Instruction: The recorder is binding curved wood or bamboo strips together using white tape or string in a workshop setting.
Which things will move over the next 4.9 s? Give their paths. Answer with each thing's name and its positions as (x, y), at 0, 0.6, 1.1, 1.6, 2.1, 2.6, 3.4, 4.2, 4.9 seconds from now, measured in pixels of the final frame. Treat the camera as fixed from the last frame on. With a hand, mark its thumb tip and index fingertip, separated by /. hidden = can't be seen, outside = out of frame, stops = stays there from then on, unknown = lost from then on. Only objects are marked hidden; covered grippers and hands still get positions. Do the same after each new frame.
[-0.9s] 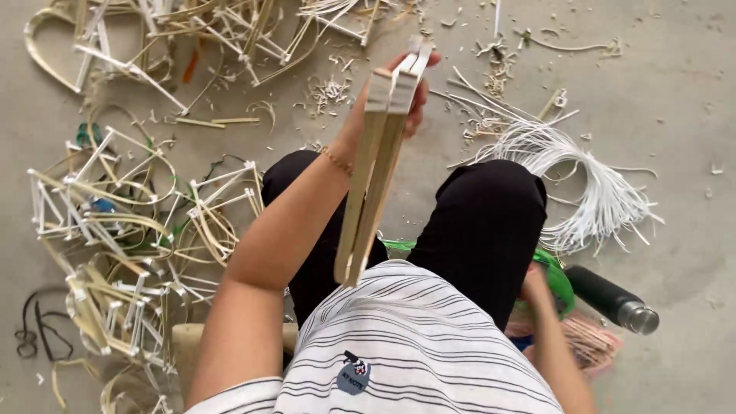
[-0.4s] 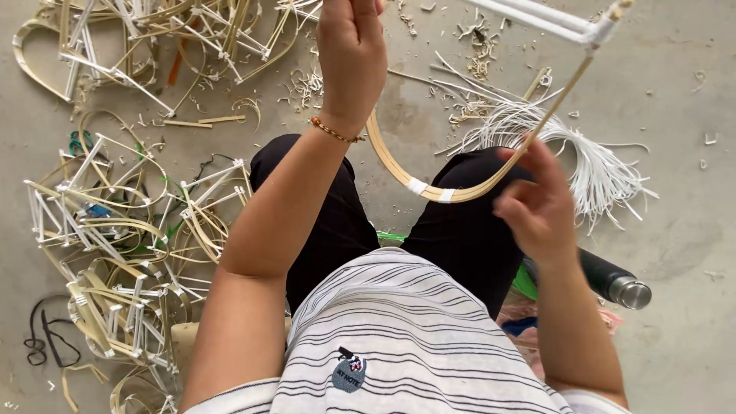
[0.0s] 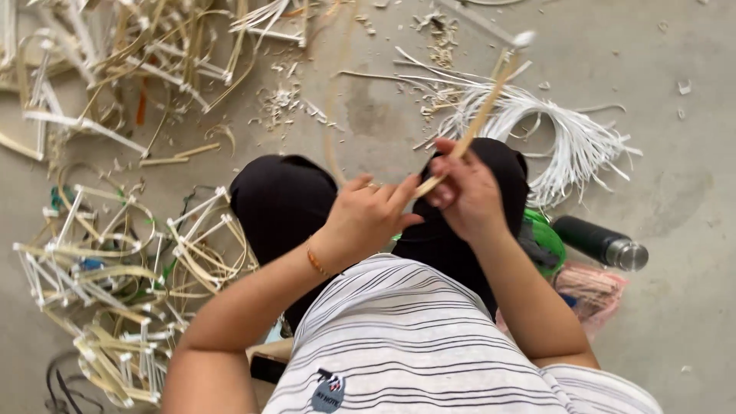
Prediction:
curved bamboo frame with white crossbars: (428, 184) (324, 109) (317, 96) (403, 67) (372, 144) (382, 129) (383, 172) (387, 209) (374, 211)
single white binding strip: hidden hidden hidden (506, 43) (478, 113) (407, 144) (444, 151) (426, 134) (546, 270)
left hand: (417, 223)/(413, 179) (310, 129)/(323, 137) (318, 116)/(324, 115) (410, 111)/(408, 104) (377, 203)/(378, 176) (396, 182)/(395, 161) (335, 148)/(347, 141) (356, 209)/(360, 222) (356, 215)/(346, 219)
right hand: (452, 162)/(440, 145) (495, 162)/(491, 160) (446, 151)/(450, 142) (456, 100)/(456, 99) (518, 88)/(516, 86) (417, 159)/(410, 158) (440, 153)/(438, 147) (414, 169)/(410, 170) (399, 227)/(387, 199)

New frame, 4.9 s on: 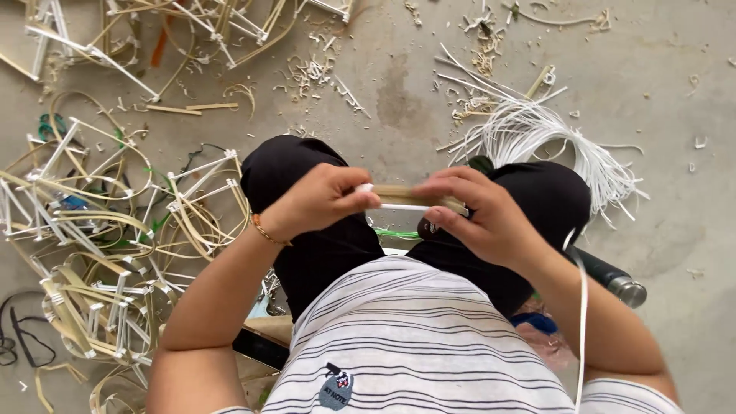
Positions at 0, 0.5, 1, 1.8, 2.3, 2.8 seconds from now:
curved bamboo frame with white crossbars: (400, 195) (417, 226) (409, 239) (424, 273) (422, 286) (421, 284)
single white binding strip: (582, 287) (588, 279) (584, 288) (551, 303) (516, 306) (461, 313)
left hand: (377, 197)/(363, 199) (398, 245)/(366, 228) (398, 264)/(376, 255) (414, 293)/(380, 283) (420, 321)/(387, 317) (416, 310)/(382, 311)
right hand: (429, 217)/(421, 185) (449, 229)/(454, 226) (446, 236)/(457, 228) (444, 293)/(453, 282) (446, 306)/(454, 292) (447, 287)/(450, 277)

